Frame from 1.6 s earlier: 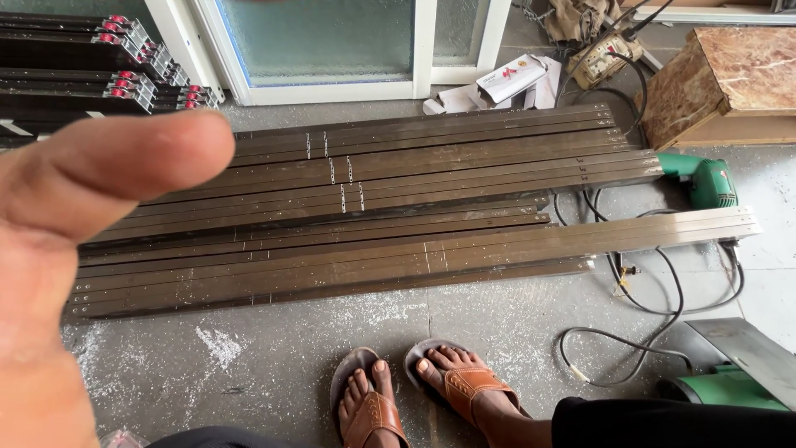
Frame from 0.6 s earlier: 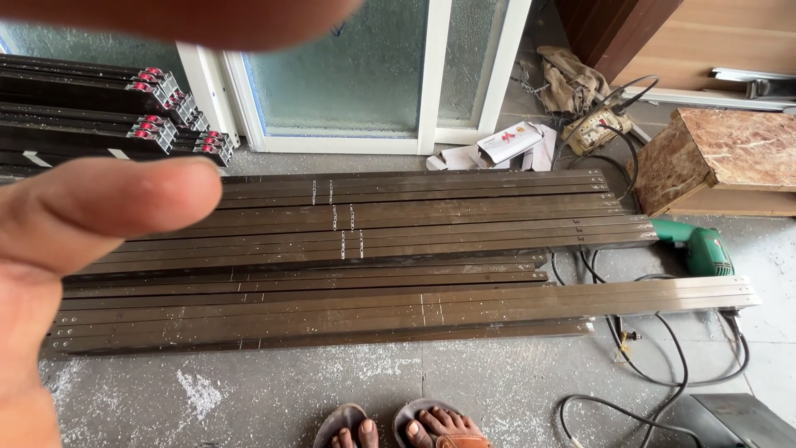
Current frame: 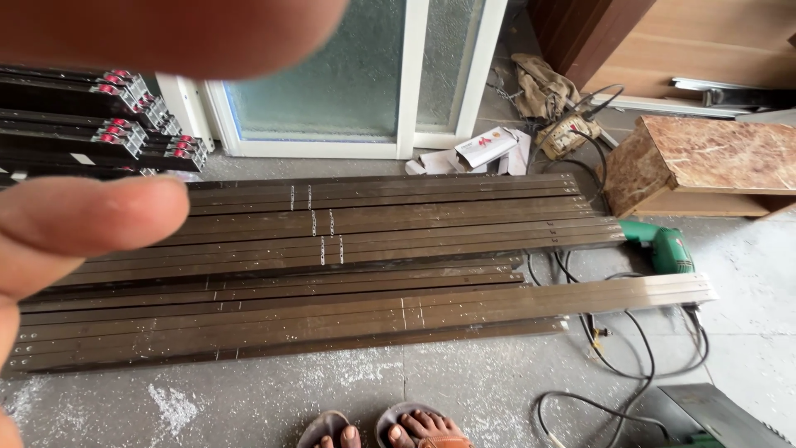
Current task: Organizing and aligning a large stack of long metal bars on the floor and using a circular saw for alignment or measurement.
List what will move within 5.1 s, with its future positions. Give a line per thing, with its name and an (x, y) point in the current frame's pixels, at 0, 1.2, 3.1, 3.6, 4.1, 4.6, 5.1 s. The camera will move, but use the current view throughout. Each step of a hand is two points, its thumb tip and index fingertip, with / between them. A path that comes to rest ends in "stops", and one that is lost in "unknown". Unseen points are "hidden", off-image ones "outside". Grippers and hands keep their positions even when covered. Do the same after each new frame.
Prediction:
left hand: (74, 295)/(169, 240) (24, 344)/(108, 242) unknown
right hand: (398, 445)/(399, 419) (405, 446)/(403, 419) (397, 441)/(406, 422) (394, 438)/(406, 419) outside/(406, 432) outside/(414, 427) outside/(407, 435)

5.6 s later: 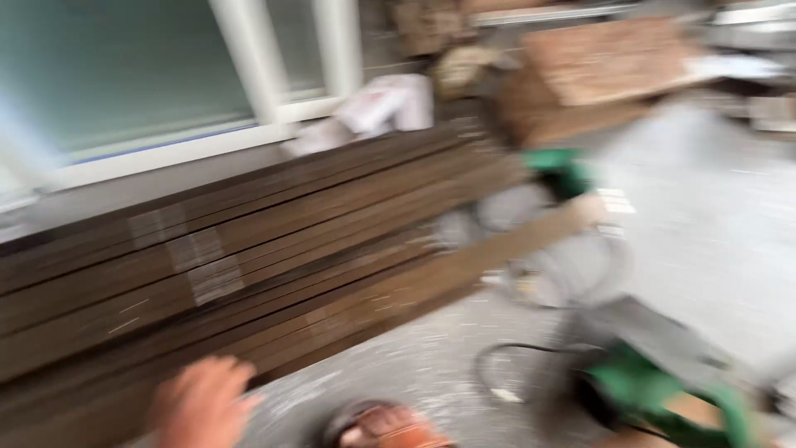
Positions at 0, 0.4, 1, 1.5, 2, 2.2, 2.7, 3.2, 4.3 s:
green circular saw: (659, 380) (659, 380) (659, 380) (659, 380) (659, 380) (659, 380) (659, 380) (659, 380) (605, 349)
bundle of long brown metal bars: (317, 330) (319, 346) (325, 342) (323, 343) (324, 345) (323, 345) (325, 345) (328, 343) (332, 346)
left hand: (250, 403)/(239, 367) (255, 392)/(238, 391) (255, 396)/(239, 388) (254, 399)/(239, 391) (250, 399)/(237, 392) (254, 399)/(238, 392) (257, 399)/(241, 395) (270, 401)/(241, 372) (314, 385)/(265, 352)

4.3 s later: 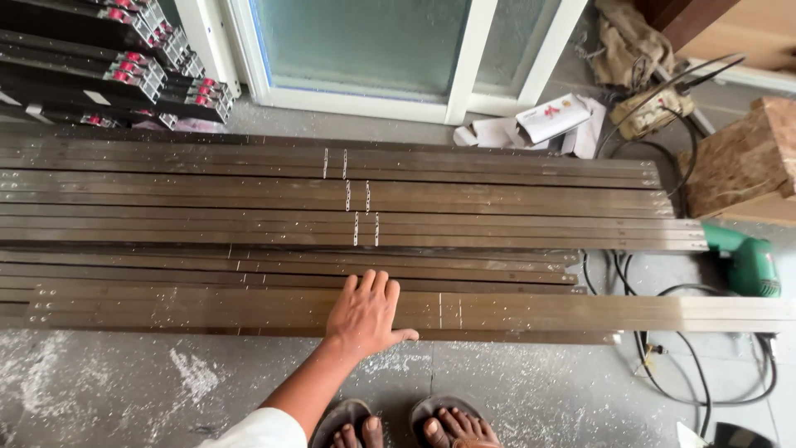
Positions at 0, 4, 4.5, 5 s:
green circular saw: (740, 438) hidden hidden (577, 354)
bundle of long brown metal bars: (432, 310) (445, 291) stops
left hand: (414, 338)/(379, 290) (434, 315)/(394, 276) (435, 312)/(398, 273) (436, 321)/(398, 280)

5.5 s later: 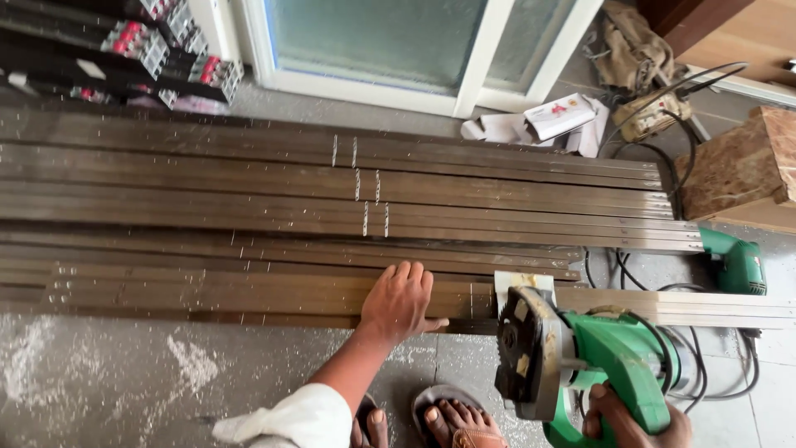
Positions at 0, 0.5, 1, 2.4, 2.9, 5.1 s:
right hand: (598, 389)/(603, 388) (600, 383)/(606, 382) (599, 385)/(605, 370) (587, 388)/(591, 378) (589, 387)/(596, 380) unknown

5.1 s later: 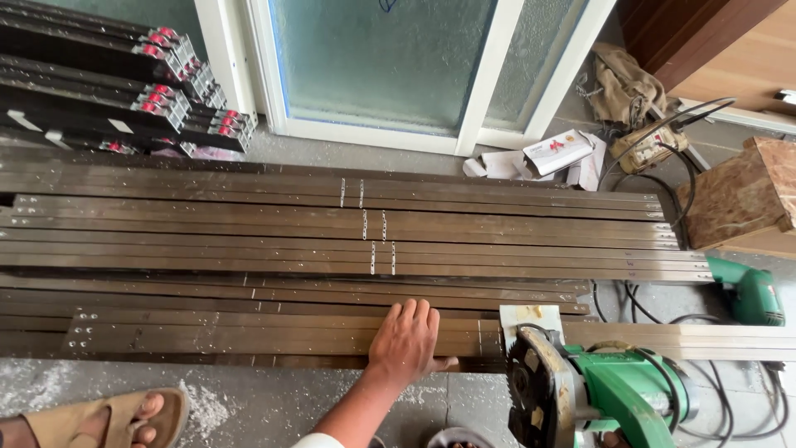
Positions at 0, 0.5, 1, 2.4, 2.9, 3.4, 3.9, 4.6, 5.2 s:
green circular saw: hidden hidden (586, 398) (591, 402) (591, 393) (595, 383) (591, 378) stops

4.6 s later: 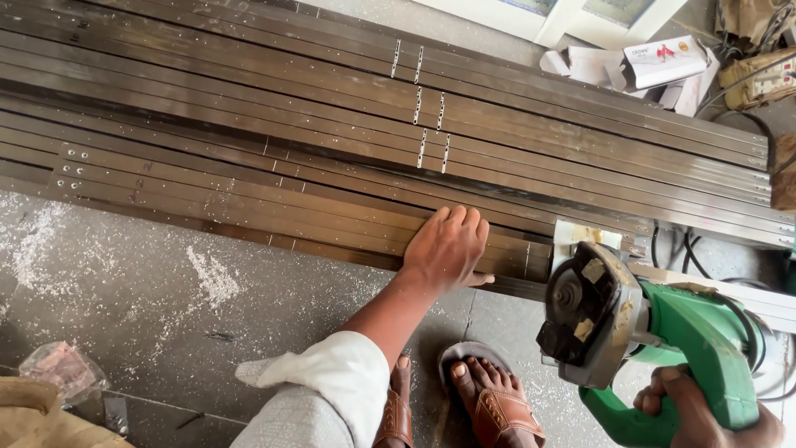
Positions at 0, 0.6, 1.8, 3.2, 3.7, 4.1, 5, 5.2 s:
green circular saw: (644, 330) (646, 329) (649, 307) (650, 293) (646, 287) (650, 284) (628, 322) (635, 321)
right hand: (670, 373)/(676, 356) (673, 370)/(685, 351) (669, 343)/(671, 348) (678, 332)/(683, 324) (674, 323)/(677, 320) (679, 318)/(673, 338) (652, 366)/(667, 338) (651, 363)/(658, 345)

